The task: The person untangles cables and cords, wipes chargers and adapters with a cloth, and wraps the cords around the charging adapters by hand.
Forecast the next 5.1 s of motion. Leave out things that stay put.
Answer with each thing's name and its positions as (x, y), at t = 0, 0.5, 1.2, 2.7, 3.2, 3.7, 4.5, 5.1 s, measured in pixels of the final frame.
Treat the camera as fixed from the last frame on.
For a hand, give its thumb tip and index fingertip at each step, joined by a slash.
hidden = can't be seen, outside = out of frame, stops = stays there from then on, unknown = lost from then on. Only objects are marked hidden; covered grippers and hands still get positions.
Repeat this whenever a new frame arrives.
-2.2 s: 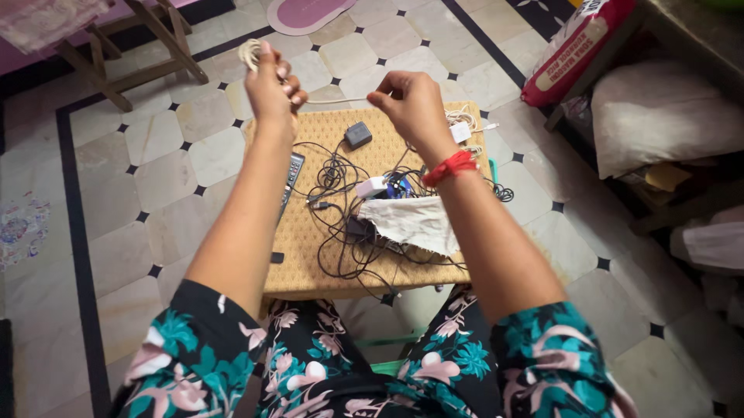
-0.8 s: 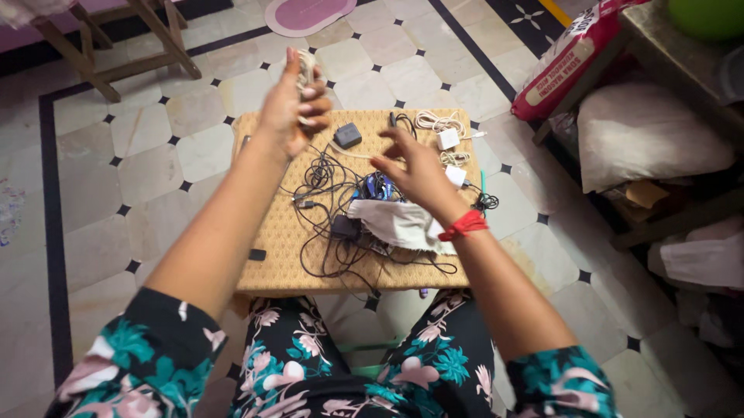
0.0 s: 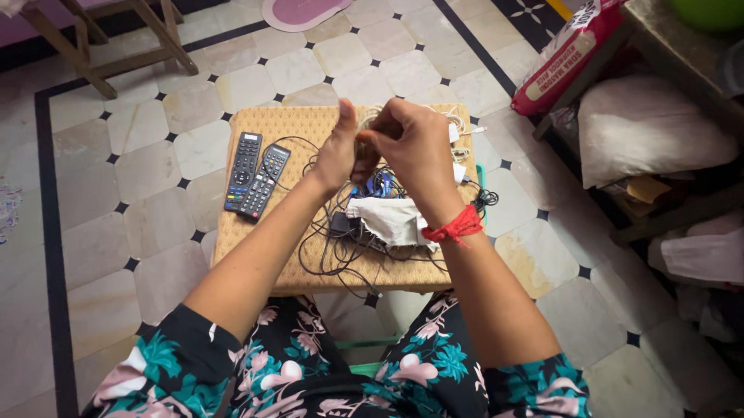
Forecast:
white charger with white cable: (370, 130) (394, 181) (359, 129) (398, 130) (384, 160) (376, 149) (356, 136) (348, 204)
left hand: (333, 104)/(374, 149) (377, 147)/(391, 184) (340, 106)/(359, 121) (382, 136)/(392, 150) (358, 132)/(403, 151) (367, 147)/(388, 151) (349, 133)/(373, 141) (345, 215)/(331, 177)
right hand: (364, 134)/(377, 132) (386, 151)/(400, 141) (382, 151)/(385, 152) (403, 163)/(391, 150) (395, 167)/(396, 144) (432, 166)/(442, 155) (368, 189)/(371, 154) (386, 196)/(368, 186)

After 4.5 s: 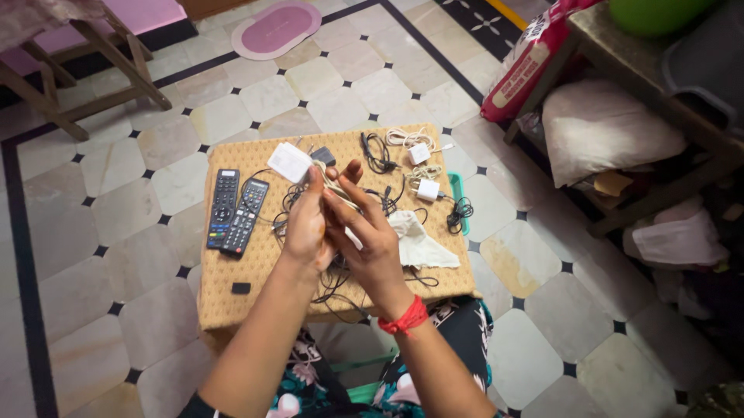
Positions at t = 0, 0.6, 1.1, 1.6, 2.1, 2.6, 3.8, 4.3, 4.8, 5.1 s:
white charger with white cable: (314, 176) (313, 246) (340, 235) (345, 216) (333, 266) (333, 289) (357, 265) (330, 253) (342, 316) (344, 295)
left hand: (308, 173)/(333, 177) (308, 259)/(293, 221) (332, 228)/(348, 212) (340, 215)/(345, 197) (343, 250)/(341, 243) (344, 266)/(353, 260) (351, 291)/(354, 272) (318, 255)/(325, 236) (337, 317)/(352, 296) (336, 317)/(350, 295)
right hand: (332, 228)/(328, 195) (350, 231)/(331, 224) (338, 212)/(331, 204) (348, 203)/(355, 187) (332, 241)/(330, 227) (348, 270)/(337, 256) (362, 226)/(358, 218) (352, 246)/(354, 237) (331, 297)/(329, 282) (339, 257)/(338, 248)

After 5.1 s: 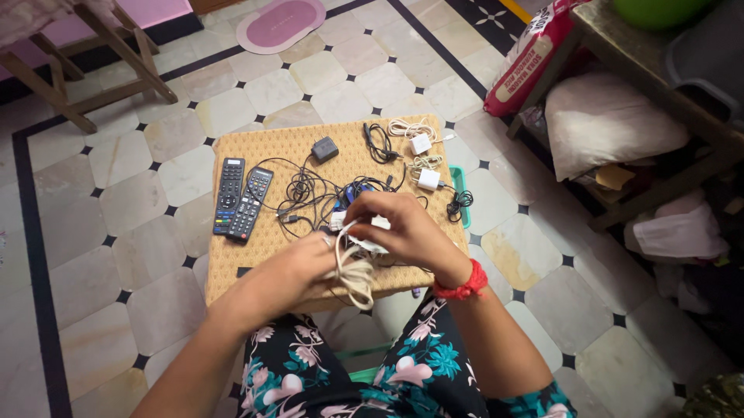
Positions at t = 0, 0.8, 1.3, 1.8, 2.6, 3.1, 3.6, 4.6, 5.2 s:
white charger with white cable: (353, 269) (325, 260) (314, 305) (329, 285) (381, 233) (367, 191) (346, 141) (343, 167) (340, 181)
left hand: (344, 291)/(359, 270) (321, 262)/(338, 241) (336, 279)/(345, 272) (327, 241)/(350, 252) (358, 224)/(376, 204) (346, 190)/(371, 179) (334, 150)/(344, 147) (342, 162)/(343, 151) (339, 158)/(348, 173)
right hand: (350, 233)/(349, 223) (360, 268)/(356, 260) (332, 273)/(330, 254) (346, 277)/(332, 262) (385, 243)/(385, 232) (362, 211)/(373, 201) (358, 166)/(357, 158) (374, 174)/(372, 162) (369, 184)/(373, 177)

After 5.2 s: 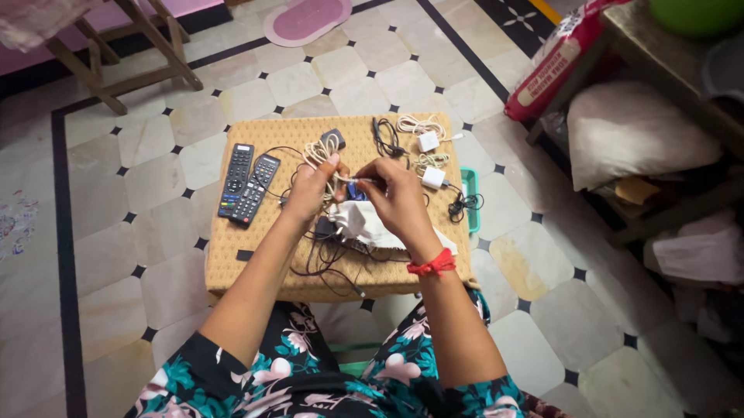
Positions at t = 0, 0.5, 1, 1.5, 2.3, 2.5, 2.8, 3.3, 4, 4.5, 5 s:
white charger with white cable: (332, 180) (347, 223) (342, 237) (337, 254) (340, 209) (339, 209) (347, 219) (332, 204) (347, 211) (336, 227) (341, 219)
left hand: (335, 157)/(343, 173) (364, 240)/(365, 216) (335, 234)/(333, 232) (338, 223)/(356, 230) (344, 205)/(352, 200) (339, 202)/(354, 203) (346, 209)/(363, 206) (319, 177)/(343, 187) (342, 191)/(372, 191) (335, 212)/(353, 194) (302, 207)/(322, 187)
right hand: (360, 186)/(365, 180) (375, 207)/(369, 200) (336, 219)/(332, 212) (350, 233)/(343, 216) (348, 226)/(351, 218) (346, 226)/(342, 215) (357, 214)/(362, 207) (386, 219)/(400, 213) (363, 218)/(375, 198) (344, 232)/(351, 209) (356, 222)/(363, 201)

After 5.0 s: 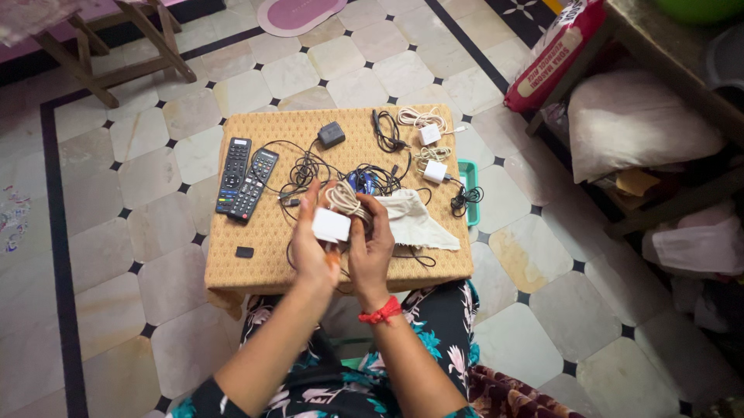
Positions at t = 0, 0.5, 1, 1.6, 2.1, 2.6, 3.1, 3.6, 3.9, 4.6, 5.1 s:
white charger with white cable: (338, 214) (342, 205) (424, 141) (409, 118) (366, 118) (365, 124) stops
white cloth: (414, 222) (414, 222) (414, 222) (414, 222) (414, 222) (414, 222) (414, 222) (414, 222) (414, 222) (367, 224) (333, 245)
coiled black cable: (387, 131) (387, 131) (387, 131) (401, 139) (401, 129) stops
blue lanyard: (363, 182) (363, 182) (363, 182) (363, 182) (363, 182) (363, 182) (363, 182) (363, 182) (360, 197) (294, 171) (302, 183)
left hand: (297, 203)/(318, 181) (320, 179)/(341, 174) (359, 122)/(358, 125) (392, 133)/(391, 138) (374, 200)/(370, 186) (379, 186)/(376, 178) (388, 187)/(382, 176) (357, 171)/(362, 161) (358, 208)/(358, 189) (275, 79)/(281, 78) (277, 119)/(276, 114)
right hand: (354, 216)/(360, 194) (340, 234)/(355, 195) (422, 156)/(441, 129) (408, 126)/(425, 103) (363, 124)/(371, 104) (358, 141)/(381, 105) (378, 248)/(386, 246) (363, 220)/(370, 202) (366, 216)/(373, 198) (394, 198)/(397, 193) (334, 242)/(338, 214)

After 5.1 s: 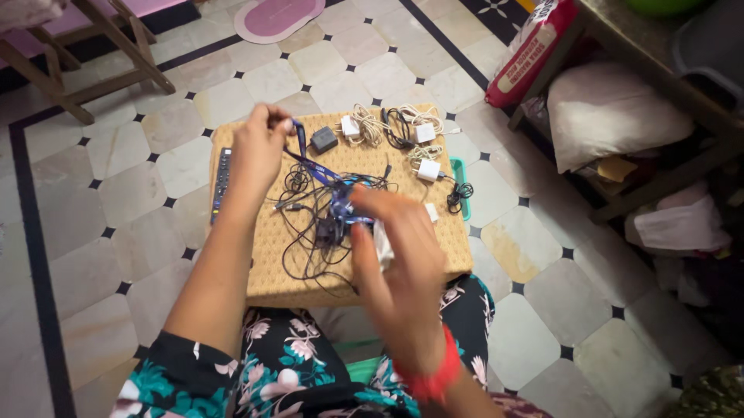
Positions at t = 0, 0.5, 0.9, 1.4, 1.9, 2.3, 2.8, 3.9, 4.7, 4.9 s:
white cloth: (386, 238) (386, 238) (386, 238) (407, 246) (418, 250) (417, 257) (419, 249) stops
blue lanyard: (331, 186) (355, 203) (351, 197) (360, 201) stops
black charger with thin black cord: (298, 181) (298, 181) (298, 163) (283, 124) (269, 117) (287, 183) (288, 186) (309, 156) (282, 109) (304, 174)
left hand: (286, 124)/(284, 120) (309, 198)/(290, 170) (303, 148)/(300, 150) (269, 87)/(289, 108) (270, 107)/(258, 114) (307, 284)/(313, 272) (297, 243)/(291, 239) (272, 118)/(281, 127) (205, 26)/(224, 38) (283, 143)/(294, 147)
right hand: (366, 245)/(369, 216) (356, 272)/(371, 239) (349, 291)/(380, 248) (386, 249)/(406, 221) (406, 245)/(402, 234) (410, 222)/(399, 199) (352, 233)/(348, 209) (535, 107)/(523, 110) (434, 135)/(430, 136) (408, 194)/(409, 195)

